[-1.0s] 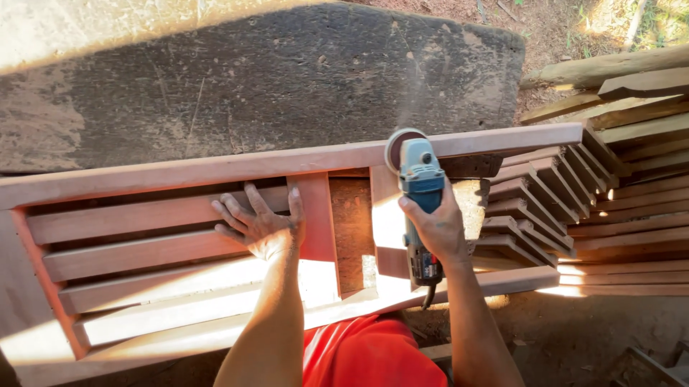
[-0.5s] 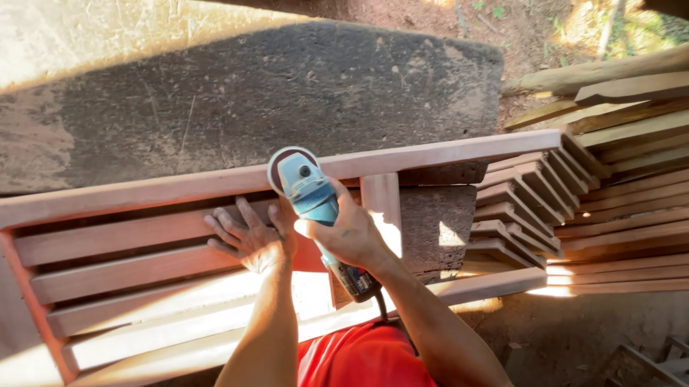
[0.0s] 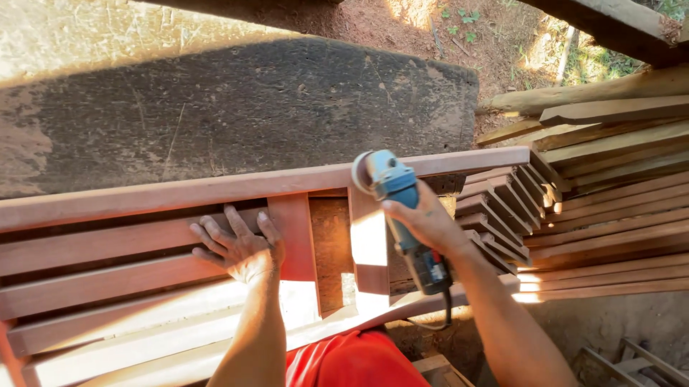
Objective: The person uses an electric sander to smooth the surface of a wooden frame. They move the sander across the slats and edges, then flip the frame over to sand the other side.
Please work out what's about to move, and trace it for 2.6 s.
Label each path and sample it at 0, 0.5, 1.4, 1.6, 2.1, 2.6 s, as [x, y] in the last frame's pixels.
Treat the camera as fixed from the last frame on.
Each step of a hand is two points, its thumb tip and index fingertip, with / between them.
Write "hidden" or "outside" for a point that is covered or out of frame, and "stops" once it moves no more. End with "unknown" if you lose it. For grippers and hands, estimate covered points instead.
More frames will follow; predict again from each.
blue electric disc sander: [406, 217] [470, 214] [442, 220] [485, 222] [437, 204] [382, 239]
left hand: [264, 216]/[226, 207] [267, 217]/[229, 208] [270, 220]/[233, 212] [271, 221]/[233, 212] [276, 219]/[238, 211] [271, 204]/[236, 195]
right hand: [382, 208]/[392, 192] [459, 195]/[474, 183] [423, 215]/[433, 197] [475, 208]/[481, 198] [411, 184]/[418, 175] [367, 255]/[372, 234]

